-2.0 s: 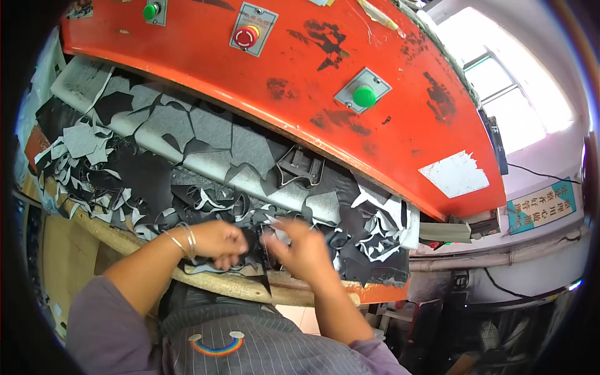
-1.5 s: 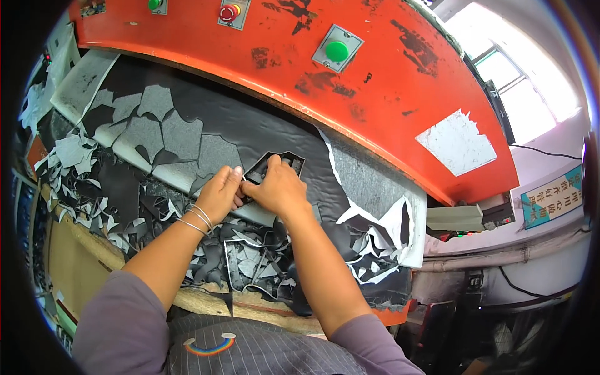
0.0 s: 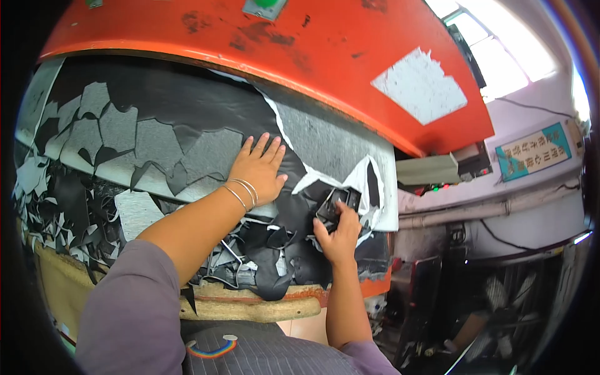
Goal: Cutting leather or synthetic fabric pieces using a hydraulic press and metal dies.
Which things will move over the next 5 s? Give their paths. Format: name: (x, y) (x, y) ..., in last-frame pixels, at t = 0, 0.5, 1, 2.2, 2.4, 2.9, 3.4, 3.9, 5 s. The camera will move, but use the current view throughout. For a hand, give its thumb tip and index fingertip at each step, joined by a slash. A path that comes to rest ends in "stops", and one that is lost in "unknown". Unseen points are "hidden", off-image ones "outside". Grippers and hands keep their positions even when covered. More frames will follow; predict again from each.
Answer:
metal cutting die: (337, 206) (333, 184) (260, 152) (279, 172) (280, 165) (280, 160) (256, 157) (272, 161) (271, 153)
left hand: (282, 175)/(280, 147) (294, 226)/(296, 198) (293, 231)/(293, 217) (245, 187)/(244, 155) (244, 164)/(249, 143) (238, 174)/(241, 157) (223, 170)/(227, 149) (228, 178)/(222, 136) (230, 182)/(229, 142)
right hand: (315, 223)/(338, 204) (314, 201)/(332, 178) (242, 177)/(256, 151) (290, 203)/(317, 165) (294, 190)/(316, 169) (304, 177)/(316, 158) (272, 142)/(266, 122) (286, 144)/(289, 144) (280, 190)/(296, 139)

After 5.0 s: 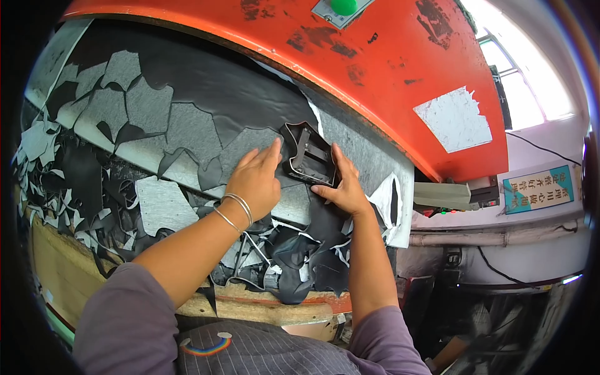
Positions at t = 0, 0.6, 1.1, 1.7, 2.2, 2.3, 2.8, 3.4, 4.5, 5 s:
cut black leather pieces with pale backing: (164, 204) (164, 204) (164, 204) (164, 204) (164, 204) (164, 204) (164, 204) (164, 204) (151, 208) (166, 184)
left hand: (269, 180)/(275, 138) (276, 181)/(281, 141) (275, 178)/(285, 137) (281, 171)/(292, 129) (281, 175)/(297, 134) (282, 176)/(295, 134) (277, 179)/(287, 139) (241, 153)/(245, 118) (146, 251)/(151, 207) (146, 205)/(164, 183)
right hand: (313, 193)/(336, 145) (310, 189)/(335, 147) (321, 192)/(344, 141) (336, 188)/(366, 138) (329, 190)/(350, 135) (328, 191)/(349, 137) (324, 195)/(343, 141) (321, 193)/(354, 138) (193, 346)/(189, 324) (205, 353)/(199, 329)

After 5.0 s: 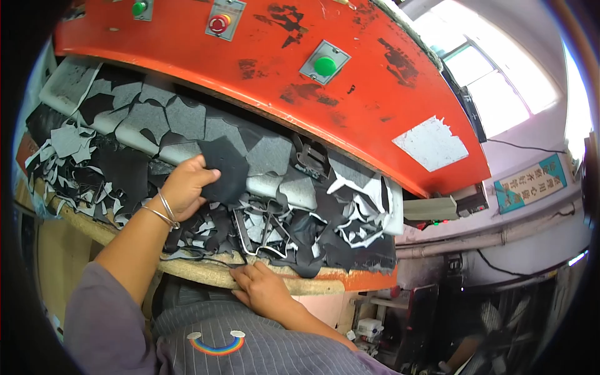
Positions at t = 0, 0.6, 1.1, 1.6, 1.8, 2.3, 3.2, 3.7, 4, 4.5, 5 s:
metal cutting die: (310, 157) (309, 168) (323, 201) (325, 191) (320, 150) (289, 131) (287, 130) (289, 129) (288, 132) (290, 132) (288, 127)
cut black leather pieces with pale backing: (223, 171) (265, 194) (307, 188) (260, 196) (270, 223) (254, 218) stops
left hand: (217, 177)/(228, 166) (257, 192)/(256, 180) (315, 201)/(314, 177) (255, 195)/(256, 195) (269, 226)/(256, 224) (262, 158)/(259, 140) (268, 151)/(262, 123) (268, 148)/(265, 125) (261, 147)/(265, 127) (259, 148)/(265, 125) (271, 134)/(265, 112)
right hand: (236, 294)/(234, 272) (304, 162)/(315, 154) (323, 202)/(328, 185) (324, 190)/(328, 180) (318, 156)/(316, 137) (300, 137)/(313, 114) (295, 149)/(302, 133) (297, 148)/(304, 140) (271, 151)/(293, 138) (304, 153)/(303, 147) (298, 147)/(316, 128)

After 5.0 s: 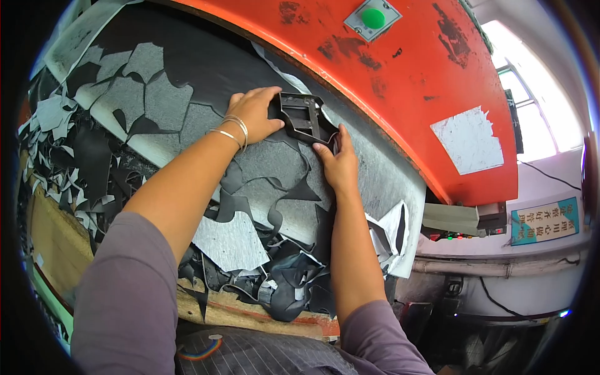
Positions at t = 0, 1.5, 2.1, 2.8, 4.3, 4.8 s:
metal cutting die: (306, 118) (316, 107) (313, 110) (306, 116) hidden (306, 117)
cut black leather pieces with pale backing: (231, 242) (231, 242) (231, 242) (231, 242) (240, 237) (210, 211)
left hand: (279, 123)/(277, 90) (273, 105)/(276, 80) (268, 108)/(274, 83) (227, 149)/(240, 129) (208, 246)/(196, 223) (186, 188)/(191, 177)
right hand: (314, 149)/(343, 127) (324, 138)/(348, 119) (320, 143)/(347, 121) (340, 145)/(363, 130) (216, 347)/(218, 326) (308, 149)/(318, 134)

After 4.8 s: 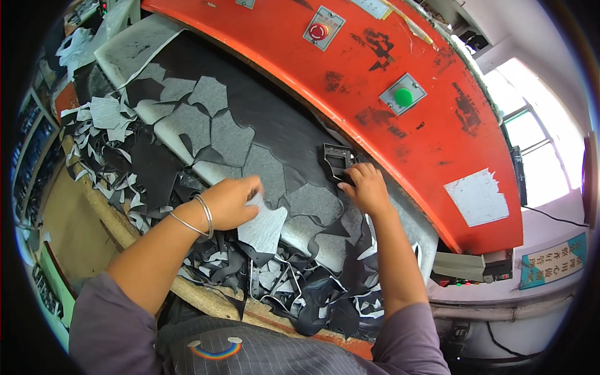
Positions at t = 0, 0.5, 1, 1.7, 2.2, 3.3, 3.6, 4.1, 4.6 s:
metal cutting die: (338, 161) (373, 196) (378, 215) (298, 152) (299, 148) (304, 156) (303, 156) (296, 144) (298, 144)
cut black leather pieces with pale backing: (262, 225) (333, 183) (339, 229) (275, 236) stops
left hand: (252, 204)/(255, 197) (334, 199)/(329, 170) (329, 232)/(325, 222) (287, 208)/(280, 190) (289, 199)/(287, 183) (289, 204)/(283, 188) (283, 189)/(278, 173) (266, 161)/(272, 149) (269, 163)/(273, 150)
right hand: (340, 186)/(348, 176) (375, 204)/(372, 206) (383, 214)/(382, 208) (289, 162)/(302, 143) (315, 173)/(330, 139) (315, 150)/(318, 154) (310, 178)/(334, 150) (301, 182)/(337, 145) (308, 180)/(340, 146)

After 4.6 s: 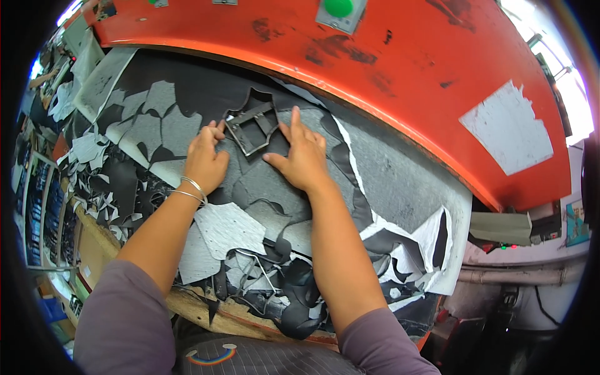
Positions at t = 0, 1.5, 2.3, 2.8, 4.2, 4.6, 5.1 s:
metal cutting die: (252, 122) (252, 120) (243, 135) (243, 135) (243, 135) (253, 132) (302, 244)
cut black leather pieces with pale backing: (231, 229) (231, 229) (231, 229) (231, 229) (220, 231) (202, 230) (265, 252)
left hand: (218, 153)/(217, 138) (219, 151)/(219, 138) (222, 162)/(220, 148) (186, 129)/(185, 120) (188, 228)/(189, 209) (169, 251)/(174, 242) (215, 283)/(218, 273)
right hand: (267, 161)/(299, 109) (280, 151)/(302, 108) (283, 163)/(297, 119) (285, 154)/(308, 126) (230, 351)/(245, 331) (225, 152)/(268, 112) (298, 276)/(287, 214)

